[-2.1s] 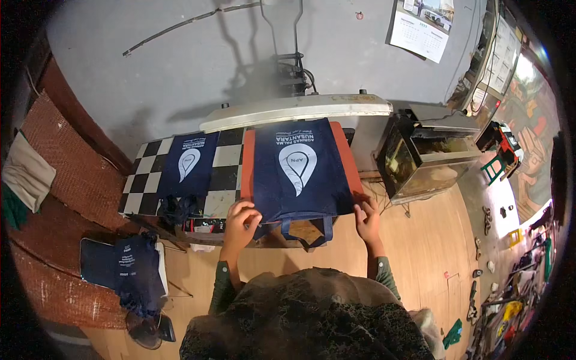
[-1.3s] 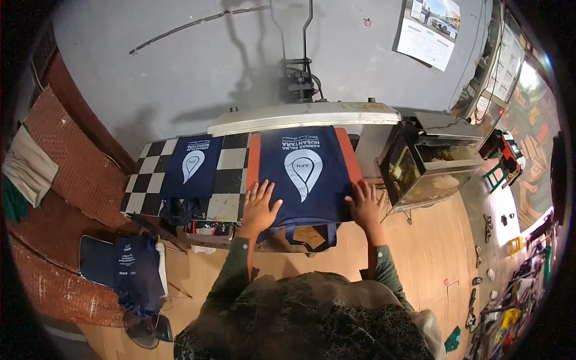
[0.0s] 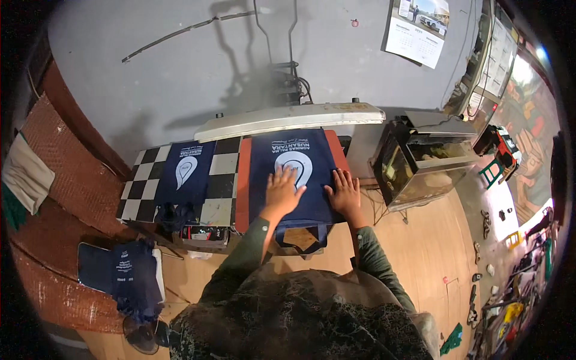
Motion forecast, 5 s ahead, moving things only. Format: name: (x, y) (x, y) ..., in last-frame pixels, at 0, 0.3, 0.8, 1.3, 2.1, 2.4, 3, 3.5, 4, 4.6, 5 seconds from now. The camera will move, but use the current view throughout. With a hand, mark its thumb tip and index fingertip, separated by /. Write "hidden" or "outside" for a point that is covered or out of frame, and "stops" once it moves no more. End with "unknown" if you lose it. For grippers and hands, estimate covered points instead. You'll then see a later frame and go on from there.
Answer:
left hand: (303, 187)/(294, 170) (302, 193)/(294, 175) (266, 197)/(253, 181) (293, 217)/(284, 197) (276, 231)/(266, 206) (276, 230)/(267, 206) (268, 223)/(264, 207) (249, 234)/(249, 218) (260, 191)/(266, 166) (260, 25)/(265, 2) outside
right hand: (326, 187)/(336, 170) (326, 187)/(336, 170) (327, 188)/(338, 170) (305, 208)/(315, 188) (333, 215)/(342, 195) (297, 207)/(302, 186) (326, 225)/(332, 204) (341, 235)/(346, 213) (311, 200)/(307, 168) (296, 25)/outside outside

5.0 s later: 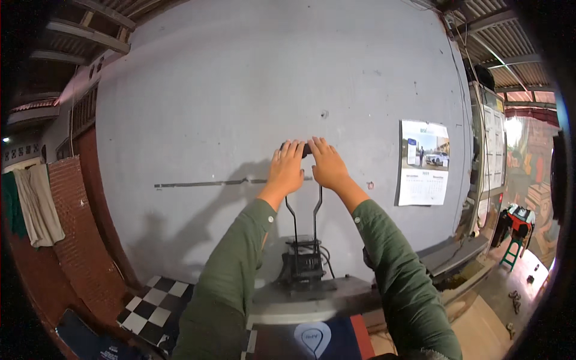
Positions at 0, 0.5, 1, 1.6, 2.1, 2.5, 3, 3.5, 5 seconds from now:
heat press lid with black lever handle: (308, 295) (312, 292) (310, 314) (313, 334) (321, 347) (320, 351) (318, 349) (316, 348) (313, 343)
left hand: (301, 171)/(302, 144) (302, 166)/(301, 144) (298, 178)/(304, 163) (311, 247)/(316, 228) (315, 309)/(320, 290) (314, 327)/(320, 308) (317, 341)/(320, 325) (316, 355)/(319, 340) outside
right hand: (314, 166)/(311, 140) (311, 162)/(309, 143) (322, 175)/(315, 160) (335, 244)/(327, 221) (338, 306)/(333, 286) (337, 323)/(333, 305) (333, 338)/(333, 322) (334, 350)/(331, 336) outside/(353, 359)

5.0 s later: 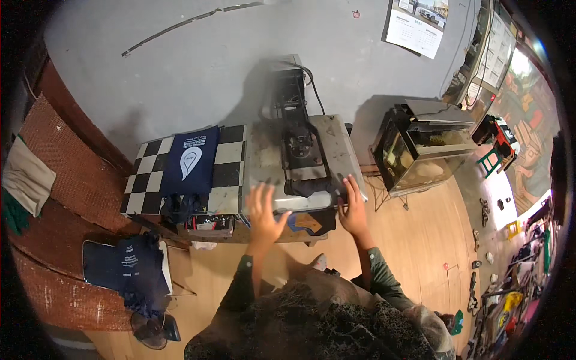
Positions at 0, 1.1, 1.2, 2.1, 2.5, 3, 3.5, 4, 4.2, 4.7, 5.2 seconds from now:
navy tote bag with white logo: (311, 219) (311, 219) (311, 219) (311, 219) (305, 219) (306, 221) (292, 223) (291, 226) (296, 228) (298, 222) (299, 223)
left hand: (286, 210)/(273, 186) (264, 216)/(254, 198) (264, 216)/(254, 198) (263, 215)/(254, 198) (290, 225)/(281, 220) (292, 229)/(298, 226) (293, 237)/(298, 233) (290, 245)/(295, 248) (282, 241)/(285, 241) (286, 223)/(292, 216) (289, 223)/(292, 216)
right hand: (341, 200)/(343, 181) (344, 203)/(339, 184) (345, 203)/(338, 184) (345, 206)/(338, 186) (340, 206)/(337, 186) (342, 208)/(336, 186) (323, 218)/(319, 209) (290, 210)/(284, 215) (290, 213)/(284, 218) (288, 229)/(290, 216) (304, 230)/(306, 228)

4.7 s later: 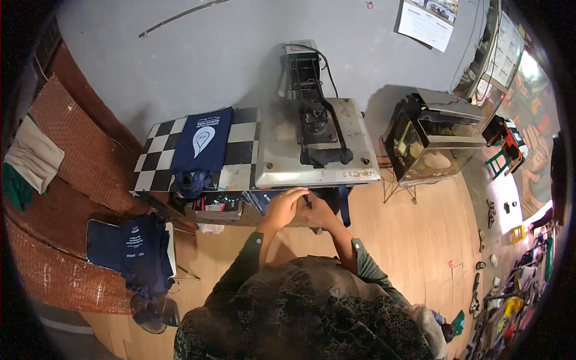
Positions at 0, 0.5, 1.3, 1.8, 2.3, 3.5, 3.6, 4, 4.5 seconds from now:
navy tote bag with white logo: (311, 198) (311, 197) (310, 201) (305, 201) (306, 205) (324, 215) (324, 218) (322, 212) (320, 205)
left hand: (298, 198)/(305, 191) (302, 198)/(305, 191) (304, 201)/(303, 197) (296, 200)/(296, 194) (297, 205)/(296, 199) (324, 225)/(320, 219) (323, 227)/(322, 221) (325, 221)/(320, 215) (328, 224)/(325, 219)
right hand: (300, 205)/(302, 193) (316, 206)/(317, 205) (313, 210)/(315, 210) (312, 206)/(315, 203) (312, 211)/(309, 202) (328, 227)/(328, 218) (331, 226)/(330, 219) (339, 210)/(335, 202) (345, 204)/(339, 195)

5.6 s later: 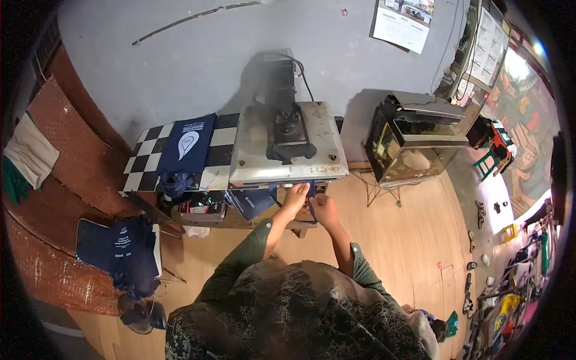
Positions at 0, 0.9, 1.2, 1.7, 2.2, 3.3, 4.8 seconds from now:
navy tote bag with white logo: (306, 193) (291, 194) (293, 195) (295, 197) (294, 196) (290, 211) (293, 213)
left hand: (308, 184)/(309, 190) (309, 205)/(308, 202) (304, 211)/(302, 204) (298, 202)/(297, 197) (289, 205)/(288, 199) (276, 211)/(271, 209) (272, 216)/(271, 211)
right hand: (312, 196)/(313, 202) (311, 182)/(305, 187) (309, 191)/(307, 192) (306, 202)/(305, 197) (311, 197)/(310, 190) (304, 213)/(309, 214) (313, 209)/(314, 207)

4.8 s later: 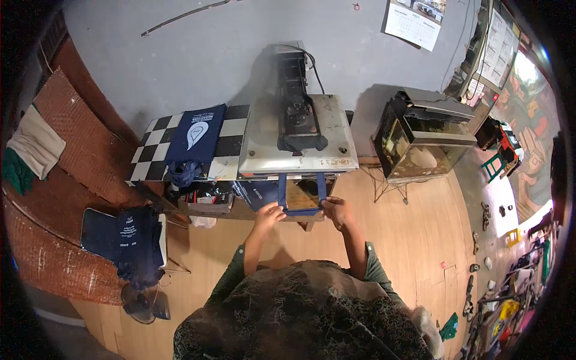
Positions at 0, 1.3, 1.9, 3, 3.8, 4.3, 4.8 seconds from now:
navy tote bag with white logo: (301, 205) (300, 206) (302, 193) (302, 206) (302, 206) (303, 207) (285, 194)
left hand: (280, 207)/(279, 203) (281, 210)/(276, 201) (285, 183)/(283, 186) (282, 201)/(285, 195) (284, 209)/(280, 206) (286, 210)/(280, 202) (283, 212)/(284, 211)
right hand: (322, 202)/(323, 200) (319, 209)/(325, 200) (324, 180)/(314, 186) (326, 197)/(321, 195) (318, 207)/(320, 197) (320, 210)/(326, 196) (291, 183)/(286, 181)

